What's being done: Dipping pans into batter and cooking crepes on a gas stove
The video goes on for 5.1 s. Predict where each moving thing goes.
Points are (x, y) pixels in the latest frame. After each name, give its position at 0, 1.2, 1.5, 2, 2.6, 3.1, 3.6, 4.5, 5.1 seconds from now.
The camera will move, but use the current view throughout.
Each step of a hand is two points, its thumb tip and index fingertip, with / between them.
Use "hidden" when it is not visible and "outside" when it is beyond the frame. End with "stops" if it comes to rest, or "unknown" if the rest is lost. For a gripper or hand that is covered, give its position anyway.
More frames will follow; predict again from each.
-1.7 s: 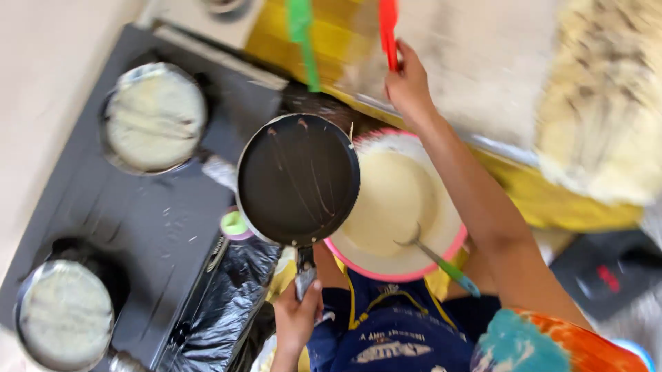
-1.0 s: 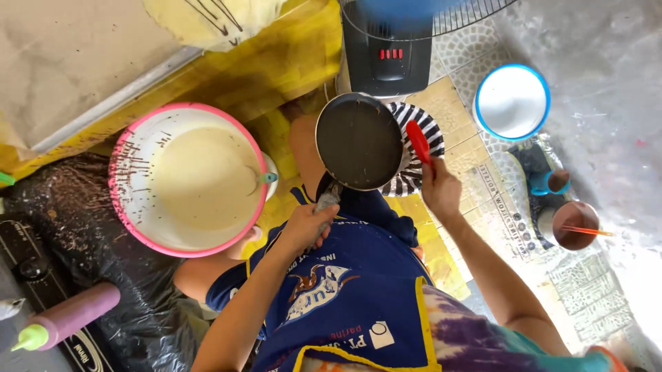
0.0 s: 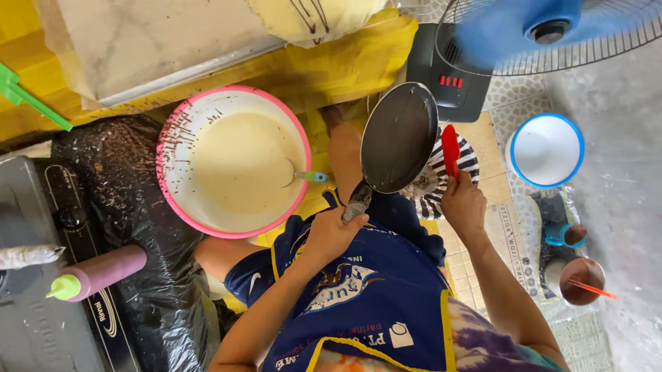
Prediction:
small black frying pan with wrapped handle: (399, 137) (188, 234) (198, 221) (204, 208) (193, 199) (184, 200) (210, 176) (240, 166) (208, 193)
red spatula: (451, 157) (56, 95) stops
metal ladle with green handle: (304, 176) (304, 176) (295, 177) (286, 151) (240, 175) (196, 182) (227, 192) (254, 134) (294, 181)
left hand: (367, 210)/(348, 228) (251, 294)/(259, 308) (246, 284)/(252, 288) (238, 271)/(232, 288) (224, 250)/(239, 260) (243, 254)/(260, 255) (232, 232)/(253, 242) (262, 243)/(271, 253) (226, 267)/(214, 282)
right hand: (450, 178)/(455, 178) (95, 112)/(42, 85) (298, 184)/(288, 163) (319, 145)/(320, 135) (307, 171)/(278, 159) (268, 172)/(239, 170) (289, 186)/(265, 178) (324, 149)/(306, 130) (325, 176)/(319, 162)

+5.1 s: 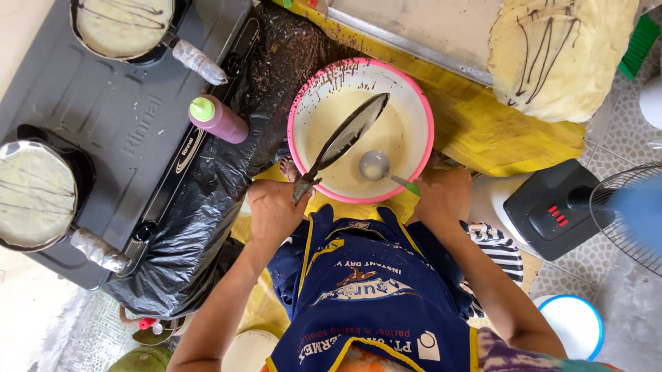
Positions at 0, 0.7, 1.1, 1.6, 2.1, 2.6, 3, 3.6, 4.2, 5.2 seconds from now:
small black frying pan with wrapped handle: (352, 132) (365, 132) (371, 135) (350, 139) (355, 146) (376, 128) (185, 101) (23, 195) stops
small black frying pan with wrapped handle: (31, 194) (31, 194) (31, 194) (31, 194) (31, 194) (31, 194) outside (336, 106) (547, 73) (180, 166)
metal ladle with green handle: (395, 179) (405, 116) (414, 116) (416, 159) (385, 180) (397, 187) stops
left hand: (311, 194)/(291, 197) (332, 195)/(331, 209) (334, 197)/(333, 212) (315, 198)/(297, 207) (309, 195)/(303, 199) (356, 199)/(358, 205) (265, 204)/(270, 207) (67, 254)/(108, 237) (251, 211)/(273, 221) (247, 254)/(245, 253)
right hand: (424, 196)/(425, 182) (457, 168)/(444, 140) (462, 171)/(454, 145) (444, 189)/(447, 182) (413, 199)/(404, 188) (147, 244)/(160, 237) (42, 240)/(52, 240) (405, 202)/(377, 187) (540, 165)/(568, 140) (267, 145)/(277, 127)

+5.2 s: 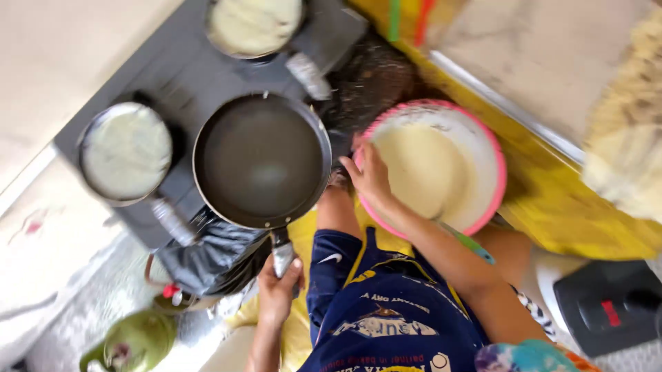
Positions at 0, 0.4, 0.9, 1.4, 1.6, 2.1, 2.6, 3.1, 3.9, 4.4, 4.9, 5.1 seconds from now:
small black frying pan with wrapped handle: (263, 160) (257, 189) (411, 193) (408, 179) (341, 157) (230, 136) (320, 99) (533, 237) (603, 364) (358, 143) (363, 167) (378, 164)
red spatula: (423, 20) (423, 20) (423, 20) (423, 20) (423, 20) (423, 20) outside (547, 300) (500, 189) (474, 125) (407, 8) (407, 8)
purple squeeze bottle with green cap: (318, 128) (323, 129) (452, 184) (484, 201) (443, 162) (311, 123) stops
left hand: (301, 259)/(299, 257) (283, 274)/(280, 284) (382, 260)/(370, 267) (379, 253)/(365, 263) (331, 248)/(322, 257) (258, 251)/(265, 261) (315, 199)/(312, 210) (460, 264)/(439, 262) (507, 333)/(483, 337) (351, 244)/(339, 253) (350, 255)/(344, 258) (356, 239)/(345, 250)
right hand: (344, 160)/(356, 146) (308, 148)/(329, 109) (448, 210)/(452, 172) (461, 218)/(486, 187) (417, 172)/(444, 127) (361, 115)/(354, 91) (434, 16)/(434, 10) (548, 317)/(552, 312) outside (480, 157)/(485, 132) (427, 35)/(435, 26) (441, 193)/(451, 186)

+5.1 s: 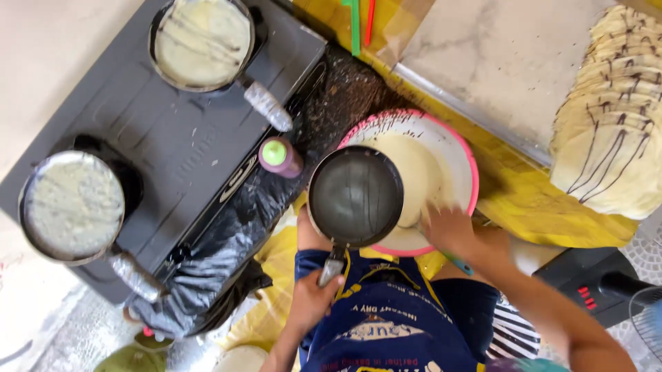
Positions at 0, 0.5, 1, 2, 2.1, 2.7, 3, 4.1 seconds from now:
small black frying pan with wrapped handle: (356, 196) (374, 194) (390, 193) (415, 174) (418, 196) (442, 211) (418, 203) (384, 190)
metal ladle with green handle: (440, 246) (460, 217) (448, 221) (445, 218) (459, 215) (490, 221) (500, 218) (445, 248)
left hand: (341, 276)/(332, 289) (341, 259)/(319, 265) (360, 240)/(350, 254) (383, 233)/(379, 251) (384, 236)/(376, 254) (395, 272)/(385, 278) (380, 262)/(363, 266) (350, 235)/(339, 241)
right hand: (422, 212)/(432, 202) (495, 244)/(495, 237) (502, 274)/(501, 250) (505, 278)/(499, 257) (504, 272)/(506, 252) (527, 281)/(532, 259) (532, 275)/(540, 255) (351, 138)/(348, 132)

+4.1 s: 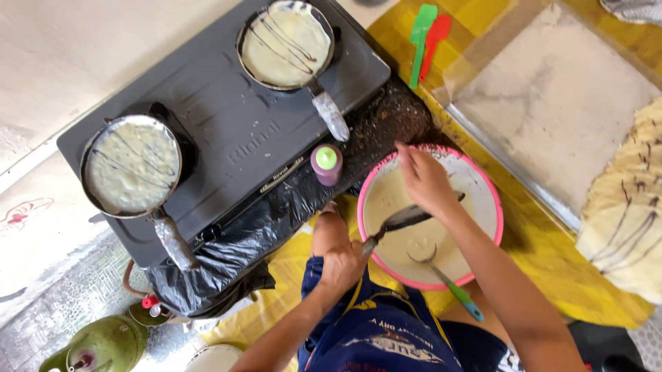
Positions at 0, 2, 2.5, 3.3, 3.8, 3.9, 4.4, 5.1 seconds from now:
small black frying pan with wrapped handle: (416, 213) (283, 55) stops
small black frying pan with wrapped handle: (287, 45) outside (405, 127) (371, 231) (426, 241) (422, 236) (269, 186) (460, 247)
purple squeeze bottle with green cap: (327, 164) (327, 164) (355, 196) (412, 260) (487, 264) (481, 299) (359, 152) (334, 149)
right hand: (401, 157)/(397, 151) outside (440, 233)/(409, 243) (403, 279)/(410, 233) (478, 284)/(489, 247) (473, 300)/(483, 261) (345, 167)/(369, 139) (584, 320)/(586, 317)

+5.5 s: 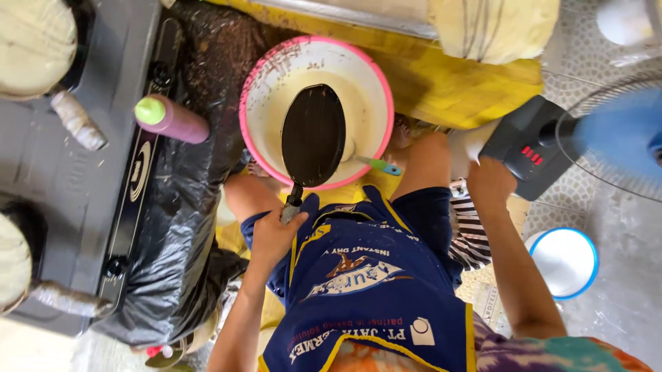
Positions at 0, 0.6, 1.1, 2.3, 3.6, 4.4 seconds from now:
small black frying pan with wrapped handle: (313, 135) (280, 140) (301, 125) (327, 124) (305, 128) (297, 130)
metal ladle with green handle: (369, 161) (367, 135) (342, 135) (358, 115) (366, 160) (307, 196)
left hand: (304, 210)/(290, 225) (277, 213)/(256, 226) (285, 184)/(284, 200) (313, 180)/(313, 197) (260, 200)/(262, 207) (264, 195)/(268, 195)
right hand: (470, 163)/(476, 170) (402, 142)/(409, 141) (402, 158)/(397, 133) (411, 149)/(412, 127) (387, 171)/(386, 164) (227, 241)/(207, 228)

